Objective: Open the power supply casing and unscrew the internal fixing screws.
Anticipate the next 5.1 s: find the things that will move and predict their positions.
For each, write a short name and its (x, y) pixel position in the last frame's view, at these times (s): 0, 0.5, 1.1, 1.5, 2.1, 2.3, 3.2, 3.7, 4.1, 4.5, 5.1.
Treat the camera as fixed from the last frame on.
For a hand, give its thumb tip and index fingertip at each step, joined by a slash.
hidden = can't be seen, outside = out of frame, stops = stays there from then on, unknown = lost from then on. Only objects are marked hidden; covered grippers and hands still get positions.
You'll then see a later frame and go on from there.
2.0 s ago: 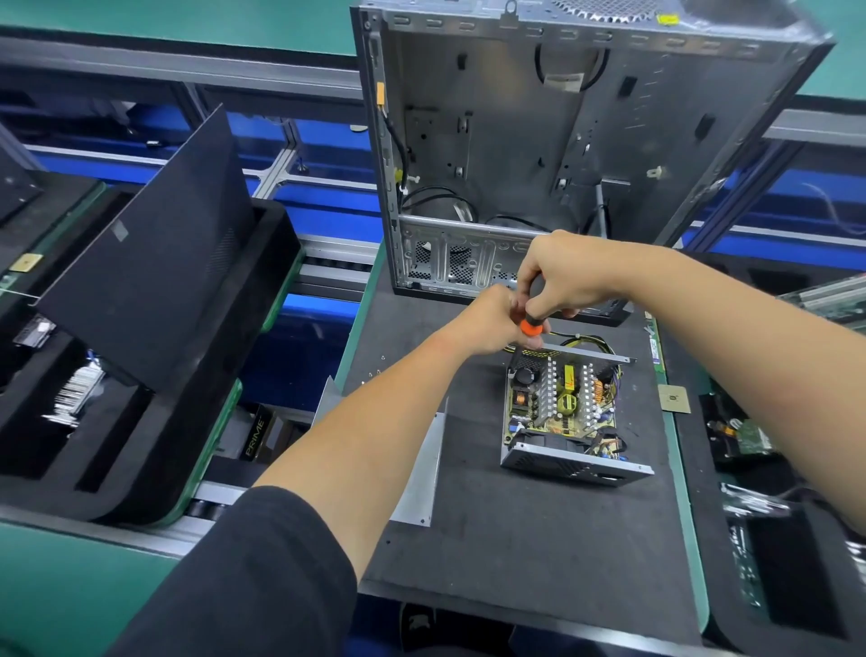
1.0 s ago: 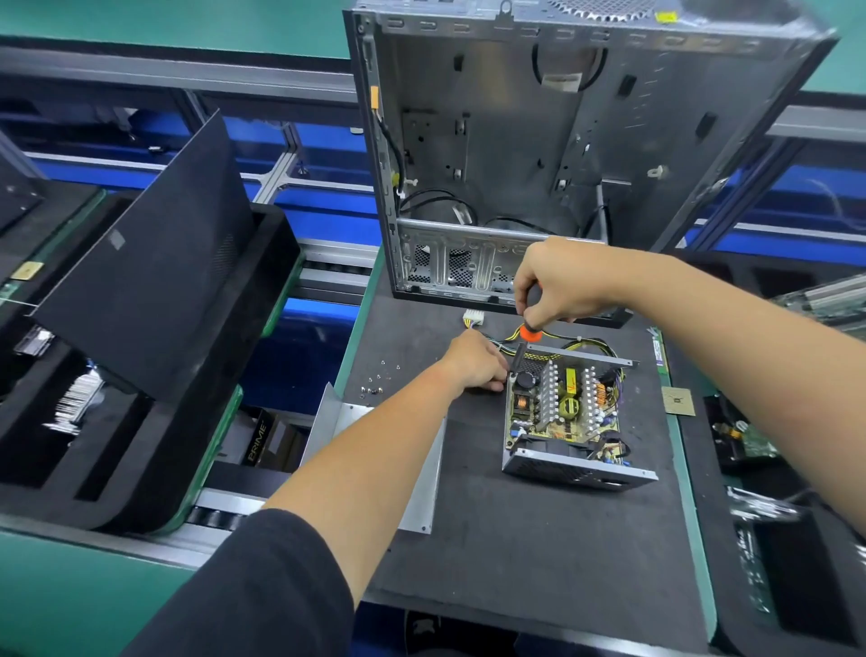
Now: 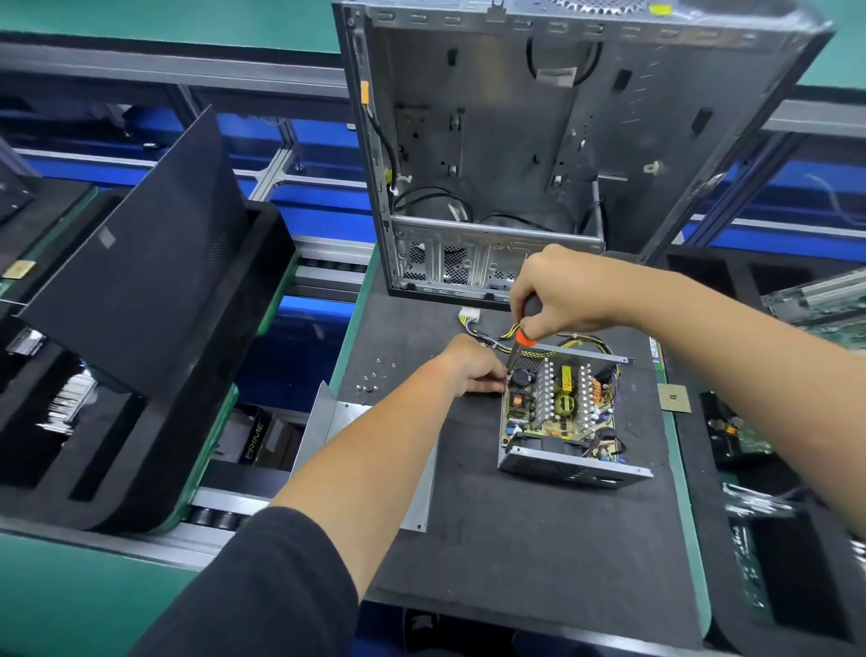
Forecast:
left hand: (504, 376)/(505, 371) (505, 371)/(504, 370) (507, 371)/(504, 371) (507, 371)/(504, 371) (499, 373)/(503, 373) (491, 374)/(502, 376) (495, 368)/(506, 371) (496, 370)/(507, 371) (496, 367)/(507, 371) (493, 361)/(501, 367) (498, 369)/(506, 373)
right hand: (527, 330)/(524, 327) (527, 326)/(526, 323) (526, 326)/(526, 323) (526, 329)/(526, 325) (516, 284)/(543, 298) (515, 305)/(532, 307) (541, 329)/(540, 313) (481, 310)/(537, 320) (541, 314)/(526, 297) (513, 281)/(528, 286) (514, 289)/(534, 301)

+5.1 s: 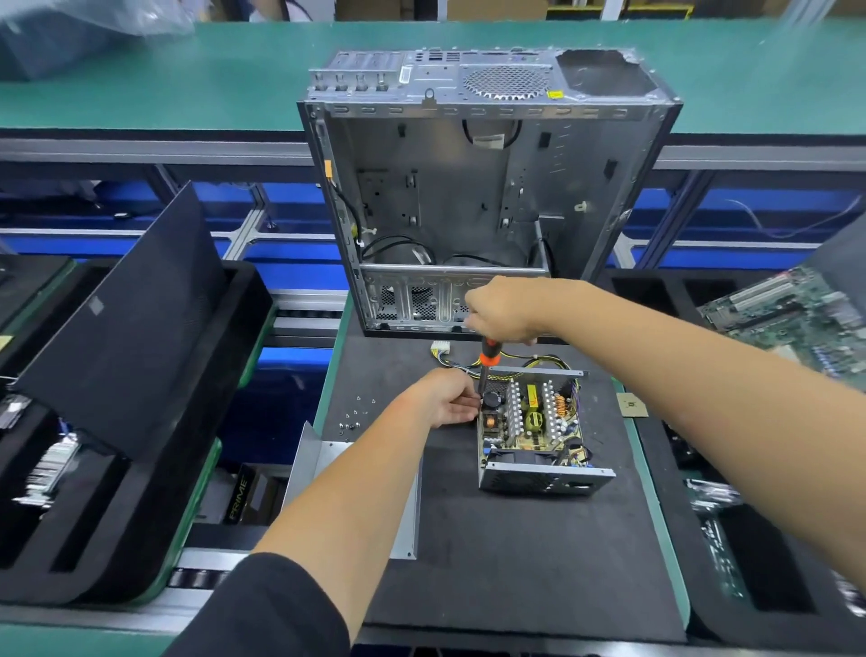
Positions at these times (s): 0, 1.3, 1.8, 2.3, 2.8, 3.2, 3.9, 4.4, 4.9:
right hand: (473, 318)/(491, 327) (502, 349)/(486, 328) (504, 333)/(481, 326) (495, 338)/(479, 325) (490, 342)/(479, 332) (500, 340)/(483, 334) (475, 326)/(501, 326) (506, 347)/(495, 329) (485, 330)/(497, 326)

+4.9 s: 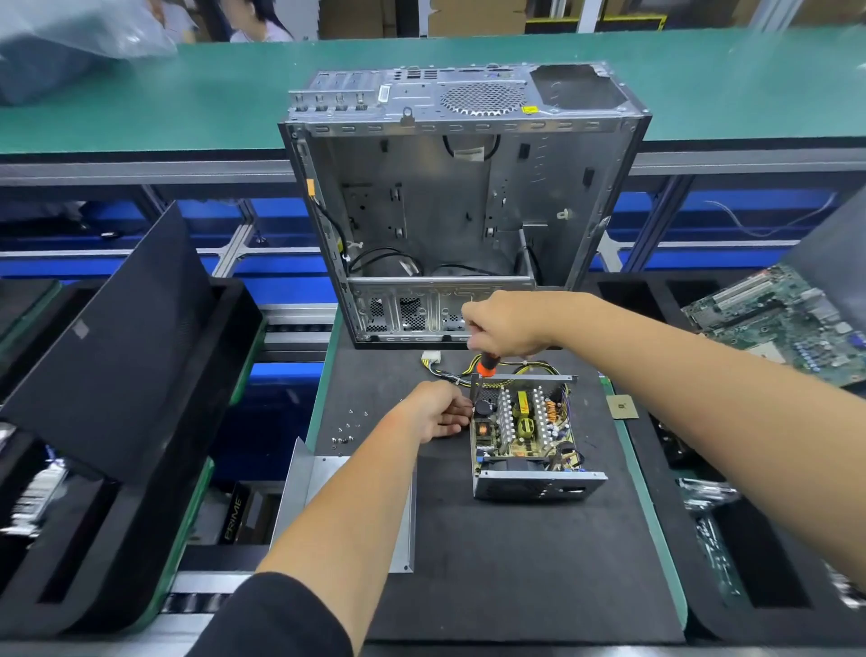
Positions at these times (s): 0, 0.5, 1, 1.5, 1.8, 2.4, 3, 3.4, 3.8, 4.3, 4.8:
right hand: (472, 339)/(485, 334) (468, 334)/(483, 336) (487, 349)/(472, 344) (494, 353)/(478, 344) (473, 344)/(473, 336) (491, 355)/(470, 339) (471, 335)/(488, 336) (467, 347)/(482, 339) (486, 357)/(474, 342) (466, 348)/(479, 338) (463, 334)/(488, 335)

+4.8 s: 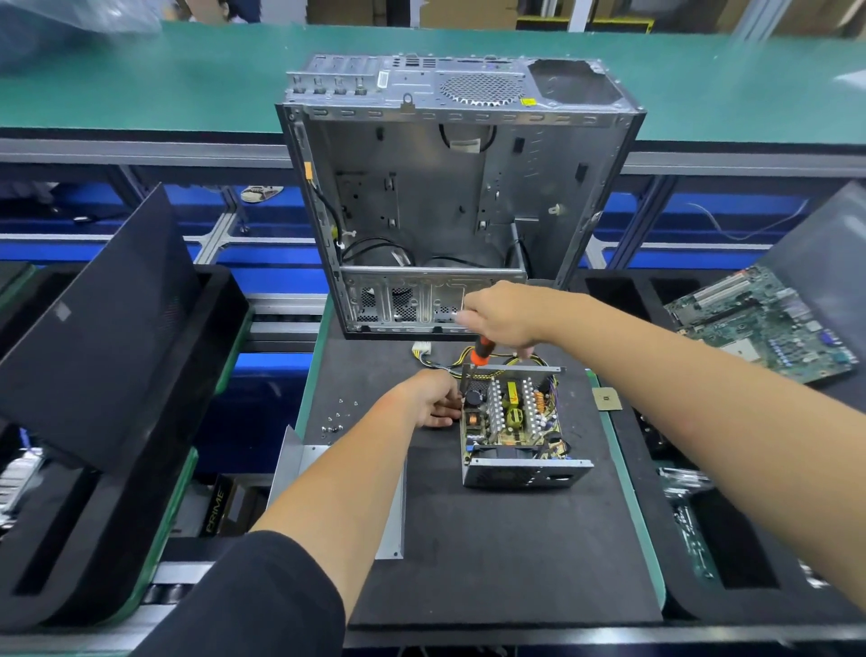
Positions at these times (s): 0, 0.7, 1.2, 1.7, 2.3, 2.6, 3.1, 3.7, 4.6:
right hand: (457, 324)/(481, 326) (475, 350)/(470, 335) (478, 340)/(474, 333) (471, 336)/(474, 335) (471, 345)/(468, 335) (478, 341)/(465, 334) (492, 343)/(469, 338) (461, 327)/(485, 327) (482, 343)/(471, 337)

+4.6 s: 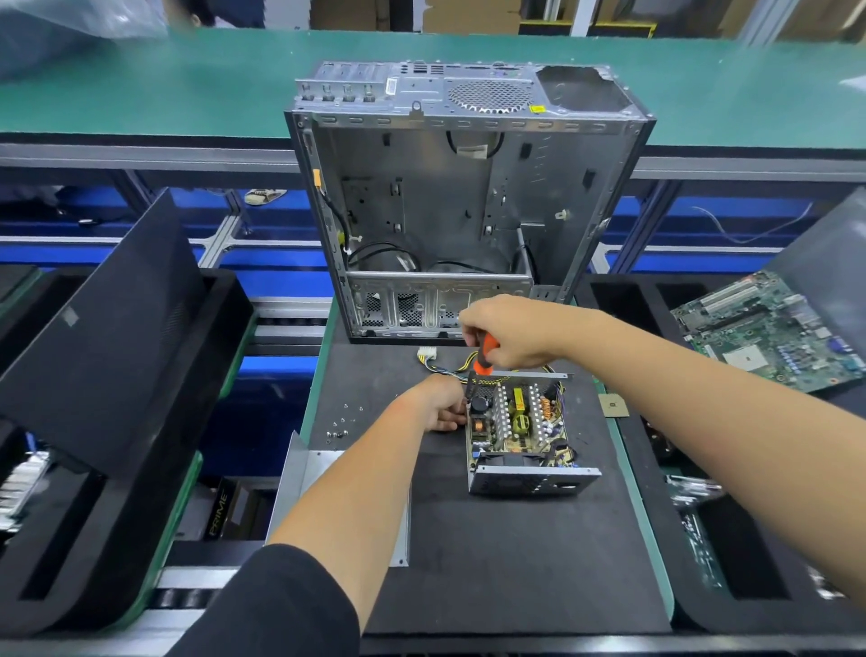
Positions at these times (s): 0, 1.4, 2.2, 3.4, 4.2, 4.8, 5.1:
orange and black screwdriver: (483, 367) (489, 363) (433, 336) (474, 356) stops
left hand: (450, 407)/(465, 403) (450, 393)/(458, 398) (393, 386)/(406, 384) (457, 399)/(459, 400) (455, 401)/(458, 406) (451, 402)/(446, 412) (460, 402)/(467, 410)
right hand: (489, 349)/(478, 343) (486, 339)/(488, 340) (447, 295)/(443, 305) (470, 335)/(476, 338) stops

